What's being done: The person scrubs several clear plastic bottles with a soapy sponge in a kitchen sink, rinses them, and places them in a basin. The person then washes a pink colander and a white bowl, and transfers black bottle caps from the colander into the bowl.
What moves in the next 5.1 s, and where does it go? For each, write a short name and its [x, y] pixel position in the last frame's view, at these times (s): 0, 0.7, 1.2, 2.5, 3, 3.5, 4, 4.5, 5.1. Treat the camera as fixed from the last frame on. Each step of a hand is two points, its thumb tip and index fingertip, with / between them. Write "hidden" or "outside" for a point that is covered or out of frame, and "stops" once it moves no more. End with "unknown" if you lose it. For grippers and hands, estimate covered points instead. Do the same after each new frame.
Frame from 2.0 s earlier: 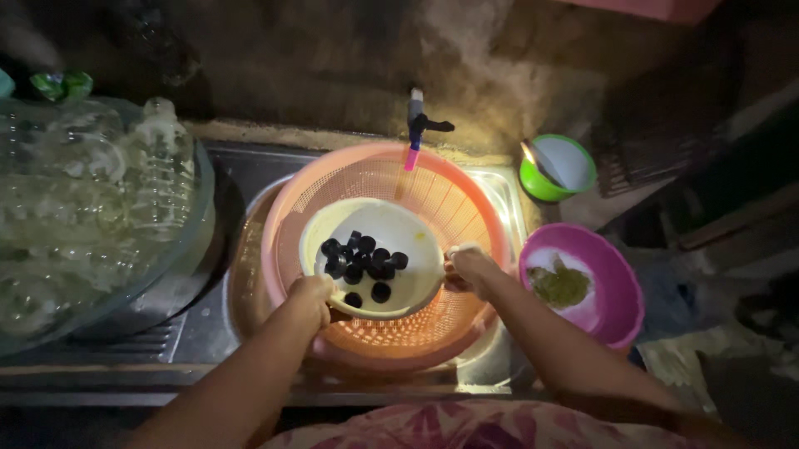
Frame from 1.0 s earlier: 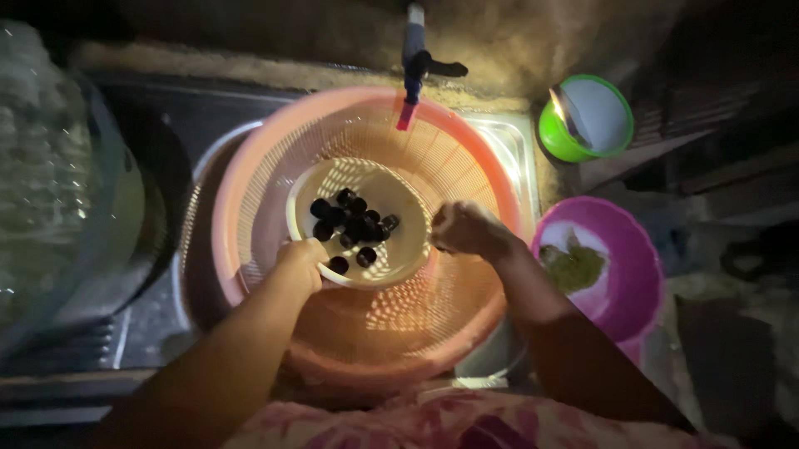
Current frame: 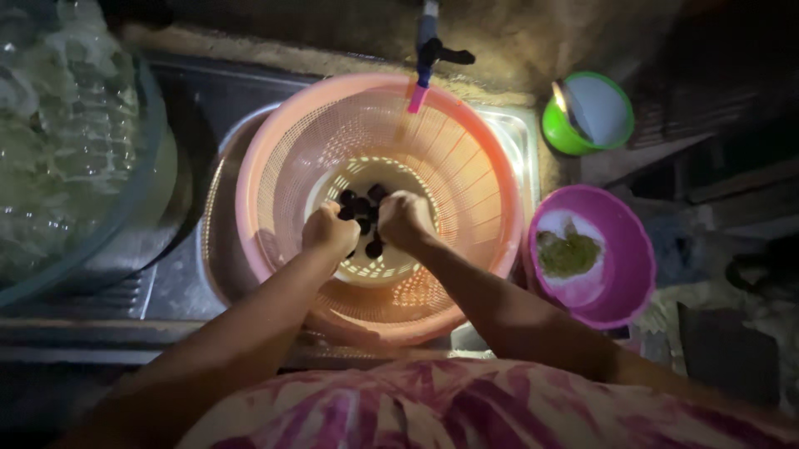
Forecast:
white bowl of black bottle caps: [372, 221] [394, 221] [384, 216] [221, 27] [192, 48] [182, 64] stops
large pink colander: [378, 210] [378, 210] [378, 210] [378, 210] [378, 210] [378, 210] [374, 225] [379, 194] [376, 180]
green soapy sponge: [568, 252] [591, 247] [568, 254] [566, 251] [574, 257] [540, 182] [408, 232] [361, 202] [311, 170]
left hand: [346, 225]/[337, 206] [386, 250]/[372, 241] [356, 252]/[349, 240] [204, 78]/[209, 71] [170, 90]/[164, 84] [204, 118]/[213, 135] [247, 167]/[246, 148] [296, 92]/[271, 59] [342, 63]/[327, 30]
right hand: [389, 211]/[386, 221] [584, 229]/[604, 212] [557, 244]/[573, 232] [555, 246]/[570, 233] [572, 237]/[575, 233] [546, 167]/[534, 160] [401, 215]/[409, 208] [307, 175]/[302, 177] [304, 167]/[301, 171]

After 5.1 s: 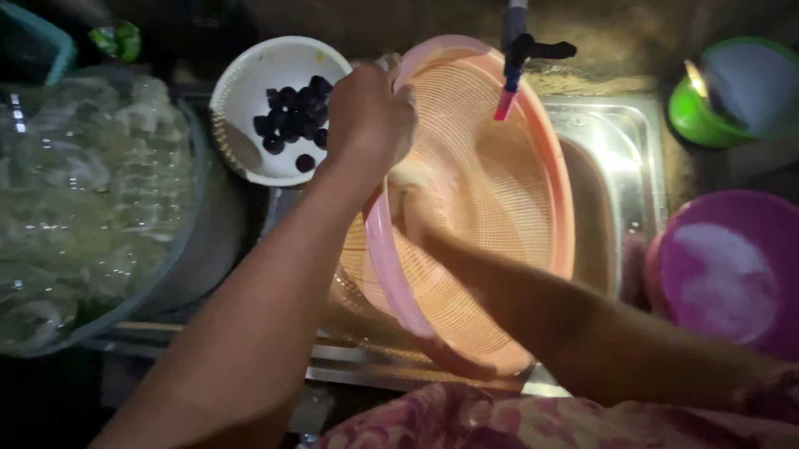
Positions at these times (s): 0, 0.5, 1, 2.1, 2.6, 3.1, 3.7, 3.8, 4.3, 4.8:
large pink colander: [459, 208] [489, 197] [477, 193] [487, 203] [493, 193] [490, 191] [490, 197] [488, 195] [487, 199] [484, 204]
green soapy sponge: [406, 193] [409, 221] [455, 217] hidden [455, 236] [454, 162] [431, 167] [461, 175] [399, 203] [434, 281]
left hand: [407, 91]/[391, 58] [395, 96]/[385, 70] [372, 110]/[353, 75] [423, 90]/[405, 62] [407, 99]/[399, 86] [405, 95]/[391, 65] [411, 101]/[400, 69] [412, 91]/[401, 66] [418, 95]/[409, 69] [450, 82]/[440, 49]
right hand: [396, 193]/[395, 197] [406, 228]/[402, 235] [449, 221]/[452, 201] [424, 228]/[424, 229] [424, 233]/[419, 239] [432, 188]/[425, 182] [407, 267]/[409, 264] [412, 264]/[413, 261] [424, 247]/[425, 245] [436, 276]/[436, 273]

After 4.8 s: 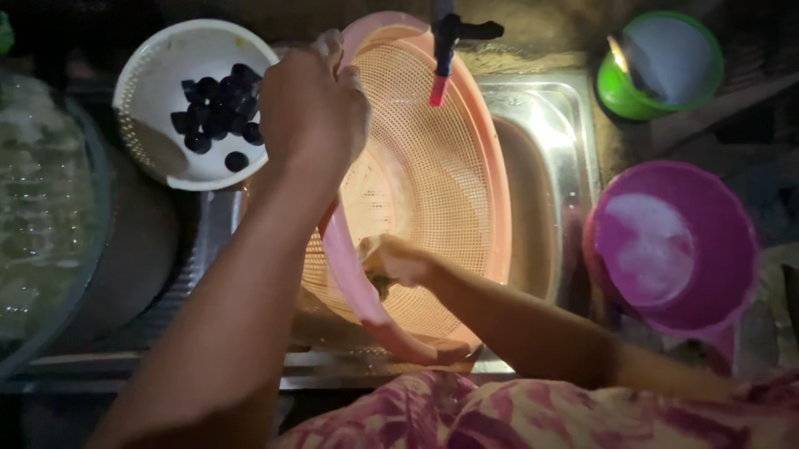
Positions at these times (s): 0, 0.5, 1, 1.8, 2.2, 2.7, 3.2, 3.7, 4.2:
large pink colander: [406, 190] [393, 181] [394, 188] [383, 205] [375, 200] [367, 196] [376, 230] [372, 229] [359, 231]
green soapy sponge: [377, 271] [685, 203] [662, 207] [382, 201] [365, 178] [334, 137] [281, 65] [335, 49] [246, 68]
left hand: [347, 69]/[333, 35] [316, 66]/[297, 32] [314, 73]/[293, 42] [289, 93]/[278, 56] [294, 89]/[277, 63] [279, 94]/[262, 63] [289, 149]/[269, 114] [270, 148]/[261, 110] [276, 136]/[260, 127]
right hand: [378, 266]/[379, 262] [686, 180]/[697, 182] [652, 192]/[658, 181] [382, 181]/[375, 177] [320, 229]/[319, 212] [337, 256]/[335, 240] [298, 101]/[270, 50] [314, 63]/[308, 27] [264, 90]/[235, 59]

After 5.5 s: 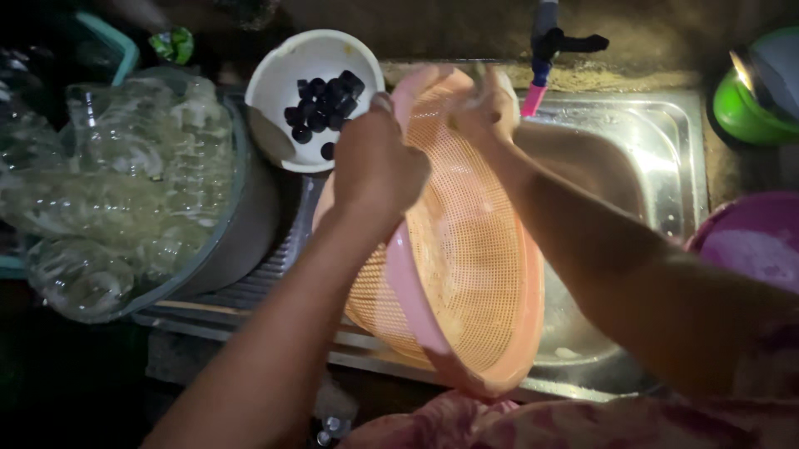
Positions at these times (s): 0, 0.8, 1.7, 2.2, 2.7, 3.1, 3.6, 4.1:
large pink colander: [437, 231] [462, 234] [457, 222] [469, 222] [458, 222] [457, 217] [455, 228] [429, 234]
green soapy sponge: [479, 94] [507, 101] [496, 233] [505, 255] [430, 312] [423, 272] [458, 301] hidden
left hand: [405, 150]/[393, 115] [406, 157]/[402, 119] [429, 142]/[423, 82] [426, 144]/[428, 98] [425, 147]/[423, 91] [424, 148]/[418, 89] [450, 219]/[381, 132] [376, 170]/[368, 112]
right hand: [464, 88]/[473, 68] [496, 108]/[515, 74] [510, 238]/[497, 242] [453, 303]/[446, 296] [428, 303]/[422, 301] [416, 287]/[409, 287] [453, 320]/[465, 313] [428, 335]/[417, 334]

